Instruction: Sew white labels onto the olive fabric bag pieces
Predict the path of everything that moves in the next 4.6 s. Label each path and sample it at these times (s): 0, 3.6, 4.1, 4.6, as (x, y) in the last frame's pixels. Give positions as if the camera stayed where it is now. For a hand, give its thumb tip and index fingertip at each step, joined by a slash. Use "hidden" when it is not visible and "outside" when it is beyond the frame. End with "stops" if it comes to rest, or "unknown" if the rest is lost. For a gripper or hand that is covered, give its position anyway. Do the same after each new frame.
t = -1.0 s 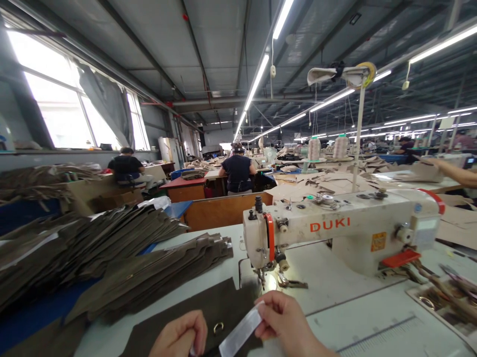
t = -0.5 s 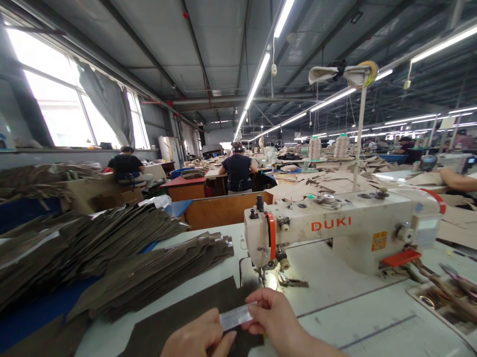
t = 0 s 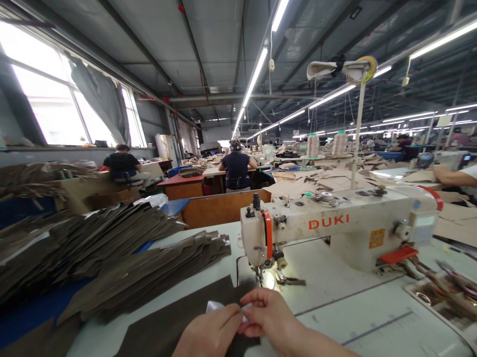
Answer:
white label: (230, 312) (239, 293) stops
olive fabric bag piece: (179, 321) (210, 289) (213, 285) (212, 285)
right hand: (233, 308)/(240, 303) (263, 300)/(263, 299) stops

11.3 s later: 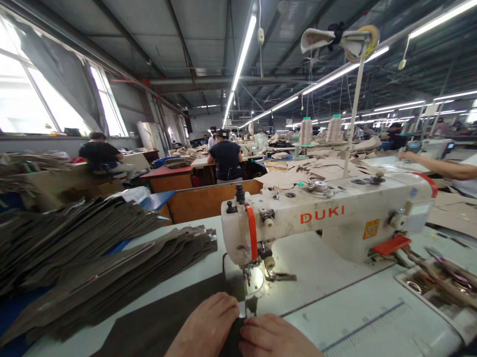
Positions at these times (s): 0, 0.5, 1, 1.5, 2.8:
white label: (241, 309) (241, 310) (238, 309) (238, 298) (232, 289)
olive fabric bag piece: (168, 320) (171, 319) (168, 317) (172, 309) (185, 294)
left hand: (224, 315)/(242, 319) (228, 314)/(244, 318) (225, 326)/(243, 318) (235, 323)/(244, 300) (243, 308)/(249, 287)
right hand: outside/(238, 348) outside/(237, 348) (250, 325)/(248, 320) (248, 312)/(249, 309) (253, 298)/(252, 298)

